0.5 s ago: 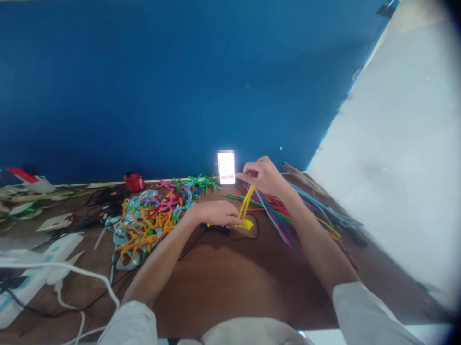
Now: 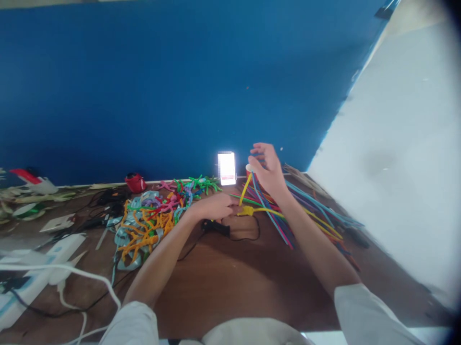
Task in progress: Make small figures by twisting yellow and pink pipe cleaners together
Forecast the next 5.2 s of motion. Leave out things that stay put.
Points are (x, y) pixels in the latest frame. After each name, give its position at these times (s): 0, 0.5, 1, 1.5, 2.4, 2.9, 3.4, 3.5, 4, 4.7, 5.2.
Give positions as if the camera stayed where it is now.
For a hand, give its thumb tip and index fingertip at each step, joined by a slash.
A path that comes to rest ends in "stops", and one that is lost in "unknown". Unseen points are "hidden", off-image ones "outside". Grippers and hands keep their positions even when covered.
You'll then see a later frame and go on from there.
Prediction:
coiled yellow pipe cleaner figure: (246, 211) (240, 178) (246, 185) (246, 190) (231, 176) (210, 165) (207, 168) (208, 168) (206, 169) (191, 170) (189, 168)
long yellow pipe cleaner: (245, 190) (246, 169) (239, 163) (239, 161) (254, 159) (235, 167) (227, 175) (227, 175) (227, 168) (239, 195) (233, 195)
left hand: (244, 211)/(236, 218) (239, 180)/(238, 188) (244, 185)/(244, 195) (244, 189)/(244, 197) (240, 187)/(238, 191) (231, 170)/(226, 173) (224, 170)/(226, 175) (224, 171)/(226, 174) (227, 169)/(225, 176) (214, 161)/(212, 167) (211, 161)/(211, 164)
right hand: (250, 158)/(253, 148) (252, 156)/(252, 171) (242, 165)/(241, 175) (237, 169)/(234, 180) (252, 157)/(247, 169) (234, 176)/(237, 188) (233, 175)/(237, 188) (233, 175)/(238, 187) (235, 172)/(235, 183) (234, 173)/(234, 183) (230, 181)/(232, 189)

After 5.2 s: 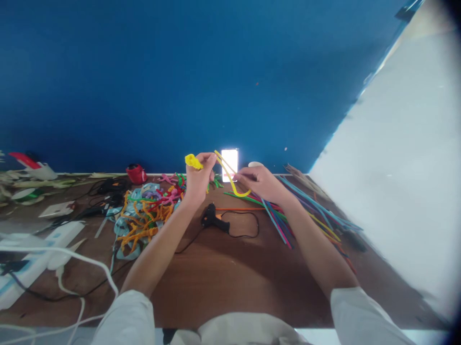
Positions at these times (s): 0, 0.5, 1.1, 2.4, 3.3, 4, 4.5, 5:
coiled yellow pipe cleaner figure: (193, 162) (195, 162) (196, 163) (203, 168) (210, 173) (207, 173) (210, 172) (220, 184)
long yellow pipe cleaner: (236, 192) (236, 195) (232, 197) (243, 199) (232, 191) (229, 196) (234, 203) (232, 179)
left hand: (216, 155)/(215, 159) (219, 158)/(219, 161) (220, 158)/(220, 161) (225, 161)/(225, 166) (233, 166)/(233, 168) (230, 165)/(230, 168) (233, 165)/(232, 169) (228, 179)/(231, 183)
right hand: (234, 177)/(235, 185) (240, 180)/(233, 180) (242, 182)/(229, 160) (277, 148)/(260, 155) (237, 169)/(240, 176) (233, 171)/(230, 176) (232, 172)/(233, 180) (236, 181)/(234, 186)

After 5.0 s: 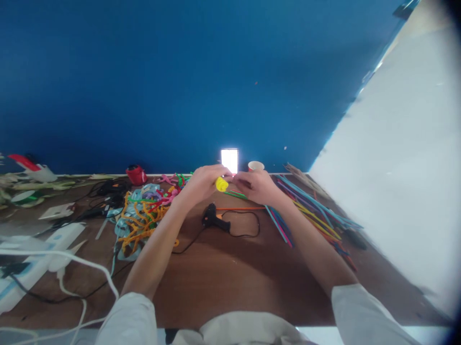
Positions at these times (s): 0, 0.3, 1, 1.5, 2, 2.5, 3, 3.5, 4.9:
coiled yellow pipe cleaner figure: (221, 184) (222, 188) (209, 169) (203, 165) (195, 159) (204, 164) (206, 166) (200, 163) (198, 161)
long yellow pipe cleaner: (233, 178) (233, 179) (232, 171) (231, 172) (233, 166) (234, 171) (235, 173) (236, 168) (239, 167)
left hand: (229, 179)/(232, 182) (230, 182)/(231, 183) (231, 170)/(226, 180) (228, 168)/(223, 177) (220, 162)/(218, 170) (227, 168)/(223, 176) (228, 169)/(225, 178) (223, 167)/(219, 176) (223, 165)/(218, 173)
right hand: (237, 181)/(235, 186) (238, 181)/(237, 186) (236, 174)/(233, 170) (236, 172)/(236, 176) (243, 170)/(247, 175) (234, 176)/(240, 172) (238, 174)/(247, 179) (245, 170)/(251, 176) (252, 169)/(255, 174)

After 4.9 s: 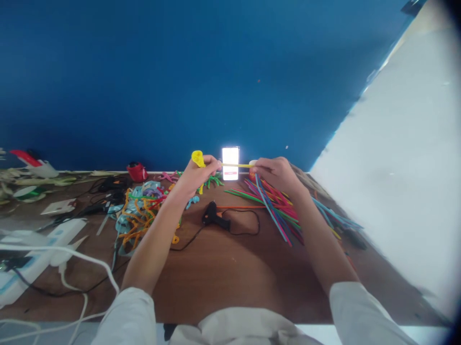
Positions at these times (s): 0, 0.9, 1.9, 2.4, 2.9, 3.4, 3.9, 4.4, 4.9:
coiled yellow pipe cleaner figure: (198, 159) (191, 156) (193, 157) (211, 154) (248, 151) (246, 149) (257, 147) (254, 145) (246, 143)
long yellow pipe cleaner: (239, 166) (239, 163) (245, 159) (273, 138) (294, 137) (293, 120) (282, 123) (256, 129) (252, 131)
left hand: (223, 163)/(218, 172) (218, 160)/(213, 168) (220, 160)/(215, 169) (244, 162)/(237, 168) (240, 163)/(239, 149) (245, 159)/(245, 145) (253, 158)/(258, 152) (252, 152)/(245, 152) (247, 149)/(240, 149)
right hand: (252, 168)/(255, 173) (256, 166)/(253, 172) (259, 164)/(259, 169) (287, 125)/(274, 137) (306, 122)/(288, 140) (288, 125)/(277, 133) (275, 131)/(270, 142) (265, 149)/(264, 142) (262, 156)/(254, 156)

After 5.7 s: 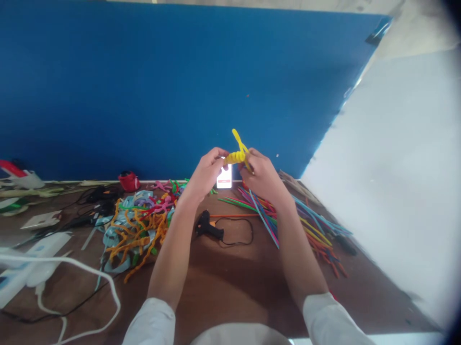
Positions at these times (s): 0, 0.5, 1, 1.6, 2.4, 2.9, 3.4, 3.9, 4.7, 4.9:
coiled yellow pipe cleaner figure: (235, 158) (229, 152) (235, 152) (226, 167) (222, 159) (220, 159) (226, 159) (226, 162) (232, 178) (233, 168)
long yellow pipe cleaner: (241, 145) (250, 141) (230, 146) (228, 150) (220, 145) (217, 145) (223, 145) (225, 146) (235, 157) (230, 160)
left hand: (225, 161)/(230, 160) (220, 160)/(225, 158) (238, 153)/(232, 160) (222, 165)/(217, 176) (217, 159)/(217, 170) (215, 156)/(215, 166) (221, 158)/(220, 168) (221, 161)/(217, 171) (230, 173)/(225, 183) (232, 165)/(230, 172)
right hand: (245, 169)/(243, 172) (252, 150)/(245, 156) (235, 167)/(235, 169) (252, 161)/(249, 166) unknown

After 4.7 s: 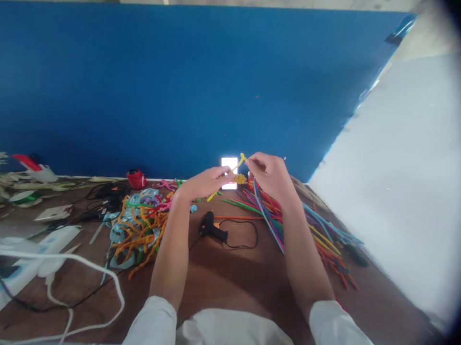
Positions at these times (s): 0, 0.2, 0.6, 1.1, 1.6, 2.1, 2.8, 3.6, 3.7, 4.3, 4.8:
coiled yellow pipe cleaner figure: (238, 179) (240, 170) (244, 179) (248, 195) (227, 158) (239, 156) (229, 152) (231, 155) (237, 155) (254, 170) (257, 175)
long yellow pipe cleaner: (242, 158) (238, 161) (238, 168) (236, 183) (257, 156) (254, 161) (242, 160) (254, 155) (251, 155) (250, 157) (243, 159)
left hand: (237, 175)/(231, 184) (240, 167)/(237, 173) (245, 175)/(238, 182) (246, 187)/(234, 198) (233, 165)/(225, 169) (248, 160)/(242, 161) (245, 159)/(240, 165) (236, 167)/(234, 159) (239, 168)/(236, 162) (251, 176)/(253, 179) (247, 174)/(256, 181)
right hand: (249, 162)/(246, 170) (244, 165)/(243, 171) (243, 166)/(241, 173) (244, 182)/(242, 188) (262, 158)/(259, 163) (249, 158)/(249, 163) (251, 157)/(252, 164) (263, 150)/(258, 154) (262, 150)/(257, 154) (261, 154)/(258, 157) (257, 160)/(252, 155)

